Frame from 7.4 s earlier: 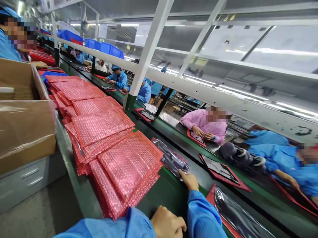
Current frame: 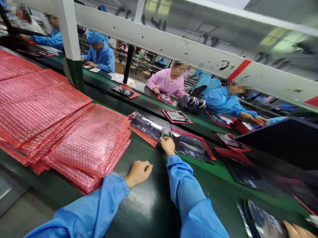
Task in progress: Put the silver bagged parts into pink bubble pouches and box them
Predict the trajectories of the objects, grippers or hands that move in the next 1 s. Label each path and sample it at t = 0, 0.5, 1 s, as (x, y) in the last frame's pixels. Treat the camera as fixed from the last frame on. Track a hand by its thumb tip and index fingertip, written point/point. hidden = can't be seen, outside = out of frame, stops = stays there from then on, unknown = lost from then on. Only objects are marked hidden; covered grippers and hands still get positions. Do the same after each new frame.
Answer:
left hand: (153, 166)/(149, 174) (148, 162)/(146, 170) (161, 204)/(157, 193)
right hand: (161, 138)/(163, 139) (154, 131)/(155, 134) unknown

